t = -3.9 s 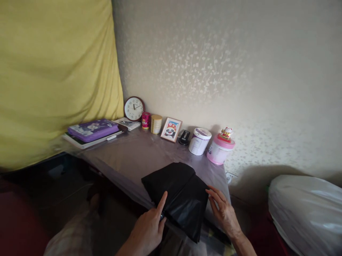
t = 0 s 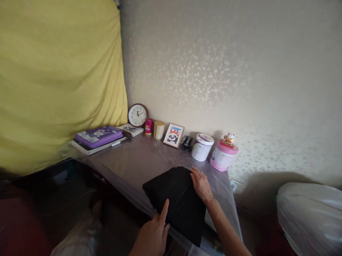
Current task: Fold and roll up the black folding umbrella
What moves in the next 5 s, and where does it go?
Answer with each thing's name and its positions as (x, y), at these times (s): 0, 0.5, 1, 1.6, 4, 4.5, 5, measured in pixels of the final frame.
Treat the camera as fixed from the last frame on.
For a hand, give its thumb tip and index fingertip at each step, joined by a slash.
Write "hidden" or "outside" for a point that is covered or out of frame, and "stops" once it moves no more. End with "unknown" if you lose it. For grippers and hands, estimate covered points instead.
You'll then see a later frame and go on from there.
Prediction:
black folding umbrella: (175, 197) (176, 197) (176, 196) (181, 198) (168, 186) (168, 189) (171, 192)
right hand: (190, 175)/(187, 171) (203, 180)/(200, 178) (210, 199)/(205, 194) (204, 200)/(203, 195) (175, 185)/(172, 178) (170, 180)/(166, 179) (209, 197)/(207, 196)

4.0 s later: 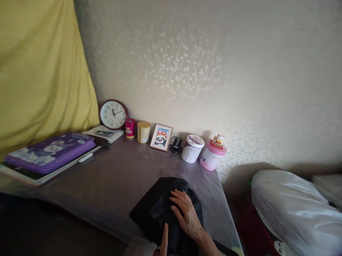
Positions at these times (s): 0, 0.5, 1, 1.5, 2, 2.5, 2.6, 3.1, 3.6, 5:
black folding umbrella: (167, 210) (166, 211) (170, 213) (174, 214) stops
right hand: (175, 206)/(170, 198) (168, 202)/(162, 201) (209, 208)/(205, 205) (208, 214)/(203, 209) (205, 213)/(201, 210) (200, 213)/(200, 215) (201, 213)/(200, 216) (205, 204)/(200, 202) (201, 207)/(197, 211) (202, 204)/(198, 199)

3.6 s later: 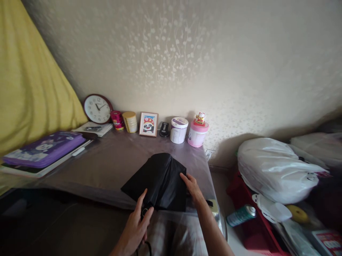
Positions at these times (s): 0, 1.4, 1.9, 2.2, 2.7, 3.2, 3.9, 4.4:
left hand: (153, 205)/(146, 191) (154, 208)/(150, 193) (155, 212)/(150, 195) (154, 214)/(149, 198) (154, 212)/(151, 192) (154, 211)/(153, 193) (153, 211)/(150, 193) (152, 208)/(148, 192)
right hand: (181, 174)/(179, 178) (178, 170)/(177, 168) (165, 167)/(166, 165) (160, 167)/(164, 162) (156, 172)/(156, 165) (164, 168)/(159, 165) (161, 162)/(159, 157) (188, 174)/(186, 173)

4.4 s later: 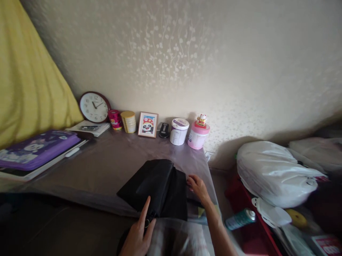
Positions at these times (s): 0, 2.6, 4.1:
black folding umbrella: (157, 188) (157, 187) (149, 188)
right hand: (190, 178)/(187, 176) (185, 178)/(187, 183) (158, 173)/(157, 168)

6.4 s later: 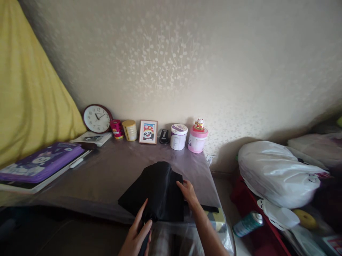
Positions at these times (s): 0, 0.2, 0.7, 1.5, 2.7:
left hand: (152, 217)/(145, 201) (153, 217)/(146, 201) (155, 219)/(149, 204) (156, 219)/(151, 203) (154, 228)/(148, 207)
right hand: (178, 181)/(180, 182) (181, 183)/(180, 187) (177, 192)/(173, 184) (185, 189)/(186, 193) (163, 177)/(165, 171)

